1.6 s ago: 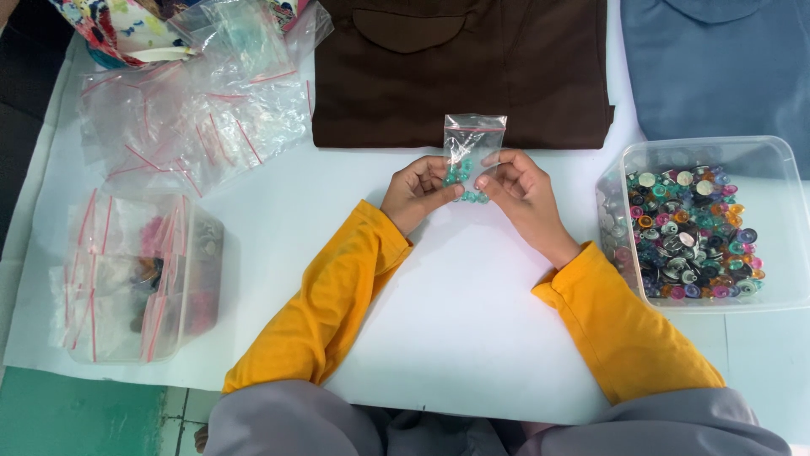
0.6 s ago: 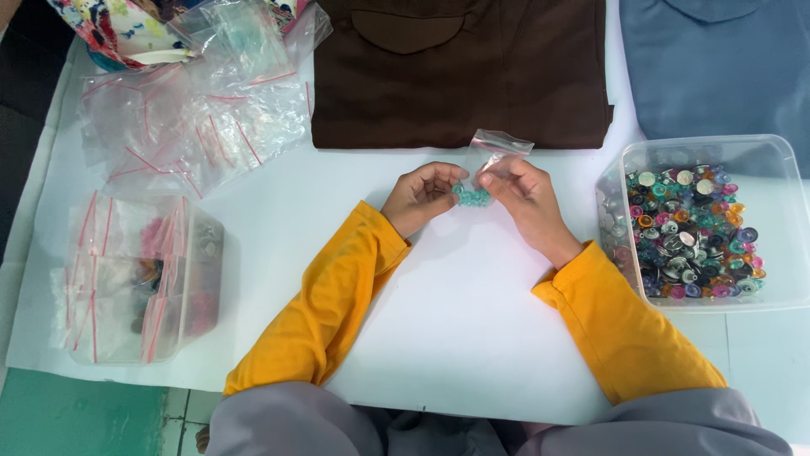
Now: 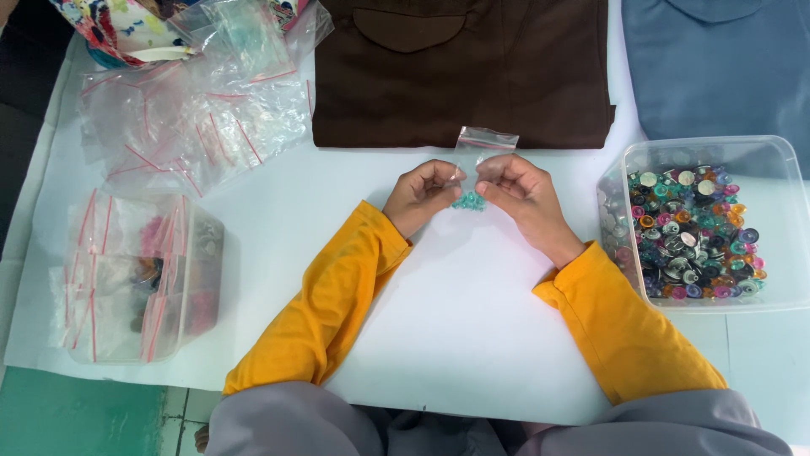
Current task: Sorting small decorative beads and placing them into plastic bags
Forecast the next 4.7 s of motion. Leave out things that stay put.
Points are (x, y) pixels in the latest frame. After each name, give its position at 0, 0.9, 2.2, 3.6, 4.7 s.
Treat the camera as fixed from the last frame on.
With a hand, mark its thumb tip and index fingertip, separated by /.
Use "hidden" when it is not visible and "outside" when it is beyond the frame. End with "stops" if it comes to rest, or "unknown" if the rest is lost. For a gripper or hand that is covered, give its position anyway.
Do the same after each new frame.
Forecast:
small zip bag of teal beads: (480, 168) (472, 170) (477, 175) (484, 168) (470, 201)
left hand: (462, 192)/(463, 176) (474, 206)/(470, 190) (471, 202)/(471, 189) (468, 194)/(465, 170) (452, 174)/(452, 174)
right hand: (477, 185)/(479, 173) (475, 193)/(479, 171) (481, 187)/(486, 167) (476, 188)/(482, 172) (497, 168)/(495, 172)

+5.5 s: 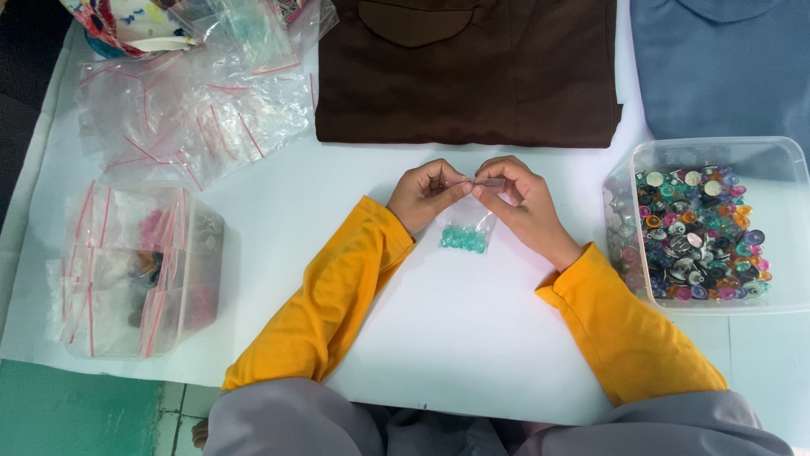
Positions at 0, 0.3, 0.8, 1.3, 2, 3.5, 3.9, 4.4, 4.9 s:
small zip bag of teal beads: (470, 214) (469, 214) (470, 203) (471, 197) (473, 205) (475, 190) (468, 169) (477, 166) (451, 202)
left hand: (471, 188)/(467, 182) (467, 184)/(463, 183) (459, 175)/(456, 174) (457, 173)/(452, 169) (466, 183)/(465, 177) (475, 191)/(467, 178) (457, 172)/(453, 157) (467, 186)/(463, 186) (446, 215)/(440, 215)
right hand: (470, 190)/(474, 184) (475, 186)/(477, 182) (496, 174)/(496, 174) (502, 167)/(500, 169) (482, 181)/(485, 180) (510, 161)/(504, 161) (477, 193)/(481, 160) (475, 194)/(481, 163) (445, 223)/(451, 211)

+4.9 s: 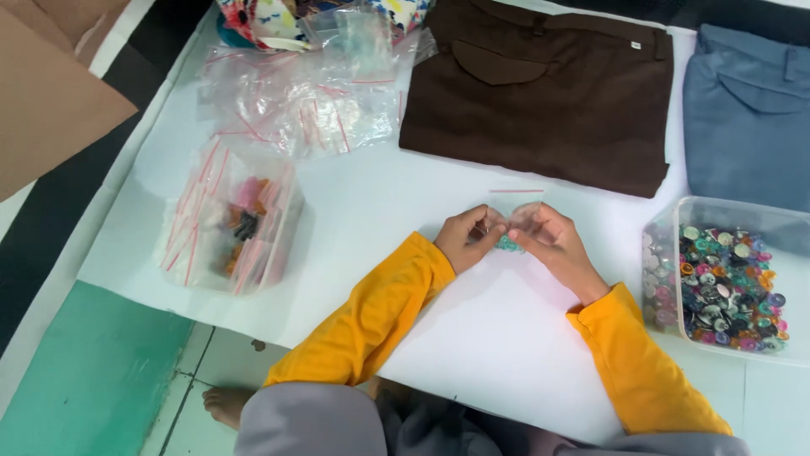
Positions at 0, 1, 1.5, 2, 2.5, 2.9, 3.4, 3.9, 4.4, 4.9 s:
small zip bag of teal beads: (514, 218) (350, 175) (361, 252) (372, 249) (378, 254) (372, 268) (368, 273) (368, 269) (358, 262) (358, 265)
clear plastic tub of filled zip bags: (235, 219) (268, 236) (301, 266) (322, 259) (321, 261) (317, 260) stops
left hand: (505, 229)/(499, 228) (309, 266)/(312, 271) (317, 343)/(291, 291) (346, 286)/(348, 308) (356, 298)/(354, 305) (342, 282)/(351, 287) (337, 282)/(350, 281) (350, 283)/(345, 281) (350, 279)/(341, 268) (341, 293)/(333, 292)
right hand: (507, 234)/(514, 225) (348, 198)/(349, 186) (364, 244)/(364, 245) (377, 240)/(374, 240) (404, 247)/(388, 244) (395, 264)/(365, 256) (385, 251)/(367, 250) (385, 264)/(369, 253) (384, 287)/(363, 259) (386, 296)/(367, 267)

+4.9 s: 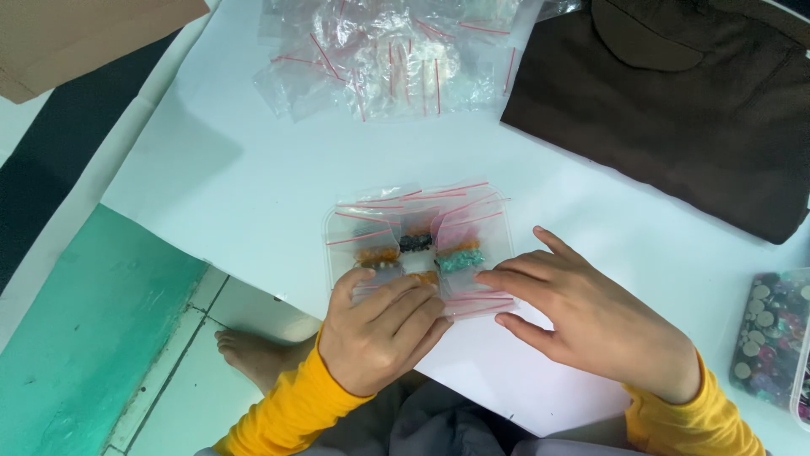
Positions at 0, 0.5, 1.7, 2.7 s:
small zip bag of teal beads: (464, 274) (464, 274) (371, 163) (359, 173)
clear plastic tub of filled zip bags: (421, 255) (421, 260) (333, 177) (325, 178)
left hand: (449, 311)/(438, 306) (404, 351)/(362, 276) (257, 265)/(248, 218) (439, 251)/(439, 220)
right hand: (497, 321)/(477, 280) (543, 290)/(538, 218) (440, 130)/(374, 117) (455, 242)/(447, 226)

